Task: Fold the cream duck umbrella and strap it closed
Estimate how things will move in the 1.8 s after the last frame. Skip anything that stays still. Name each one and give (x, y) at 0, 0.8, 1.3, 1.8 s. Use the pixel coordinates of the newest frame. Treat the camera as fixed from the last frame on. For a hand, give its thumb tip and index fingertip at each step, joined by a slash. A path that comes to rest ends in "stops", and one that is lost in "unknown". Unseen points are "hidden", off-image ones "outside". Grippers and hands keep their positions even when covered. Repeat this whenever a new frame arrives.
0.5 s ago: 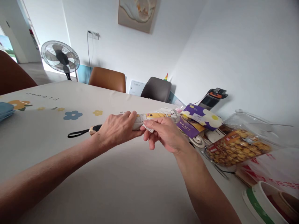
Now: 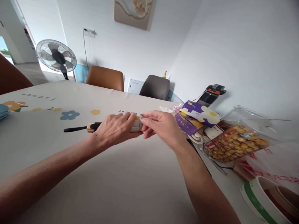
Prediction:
cream duck-print folding umbrella: (135, 124) (131, 110) (117, 104) (139, 114)
left hand: (143, 132)/(130, 121) (130, 101)/(136, 115) (110, 95)/(122, 113) unknown
right hand: (143, 119)/(141, 118) (155, 107)/(159, 106) (113, 137)/(114, 134) (136, 130)/(139, 132)

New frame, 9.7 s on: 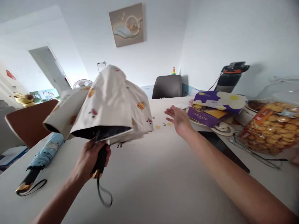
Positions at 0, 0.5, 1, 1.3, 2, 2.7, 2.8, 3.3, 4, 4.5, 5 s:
cream duck-print folding umbrella: (107, 109) (137, 138) (125, 134) (125, 133) (129, 137) (130, 137) (129, 135) (124, 135) (128, 136) stops
left hand: (106, 140)/(104, 146) (128, 151)/(131, 156) (127, 149)/(129, 158) (129, 150)/(131, 156) (130, 147)/(134, 157) (130, 148)/(133, 158) (130, 149)/(133, 158) (126, 149)/(131, 157) (129, 144)/(131, 157) stops

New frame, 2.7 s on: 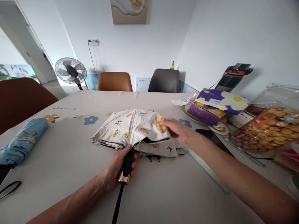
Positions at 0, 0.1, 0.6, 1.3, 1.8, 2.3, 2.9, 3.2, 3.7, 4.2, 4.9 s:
cream duck-print folding umbrella: (132, 132) (133, 130) (127, 130) (130, 130) (132, 131) (132, 130) (126, 131) (126, 132) (127, 132) (130, 131) (130, 130)
right hand: (155, 123)/(157, 125) (153, 114)/(154, 115) (121, 103)/(122, 105) (131, 106)/(132, 102) (159, 123)/(162, 130) (152, 114)/(151, 115) (114, 107)/(116, 107) (98, 118)/(105, 119) (110, 102)/(113, 98) (140, 148)/(135, 139) (134, 150)/(129, 147)

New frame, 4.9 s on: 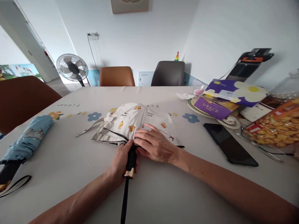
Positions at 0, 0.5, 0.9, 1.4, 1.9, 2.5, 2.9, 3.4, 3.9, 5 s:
cream duck-print folding umbrella: (135, 126) (136, 126) (136, 126) (138, 126) (137, 127) (138, 127) (137, 128) (144, 123) (137, 122) (145, 121)
left hand: (134, 138)/(137, 151) (136, 137)/(140, 152) (138, 138)/(140, 152) (140, 140)/(139, 152) (138, 141)/(137, 152) (139, 140)/(138, 152) (140, 141)/(138, 152) (146, 136)/(148, 147) (143, 137)/(148, 146) (138, 133)/(139, 145)
right hand: (139, 146)/(134, 143) (140, 142)/(135, 142) (140, 142)/(138, 144) (141, 145)/(138, 144) (167, 122)/(174, 128) (170, 108)/(159, 117) (166, 124)/(164, 123) (170, 93)/(170, 93) unknown

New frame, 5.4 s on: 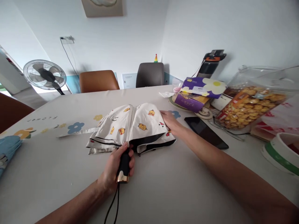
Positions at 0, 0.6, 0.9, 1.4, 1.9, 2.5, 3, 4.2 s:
cream duck-print folding umbrella: (131, 128) (132, 128) (132, 130) (127, 130) (124, 133) (125, 131) (130, 130) (131, 129)
left hand: (128, 143)/(132, 148) (133, 143)/(134, 155) (133, 143)/(134, 155) (131, 143)/(134, 149) (131, 145)/(135, 153) (129, 142)/(131, 154) (129, 142)/(131, 154) (129, 143)/(131, 151)
right hand: (154, 111)/(157, 118) (158, 117)/(159, 116) (158, 126)/(163, 126) (134, 99)/(135, 102) (114, 111)/(116, 117) (107, 96)/(111, 95) (160, 118)/(161, 121) (163, 104)/(161, 107)

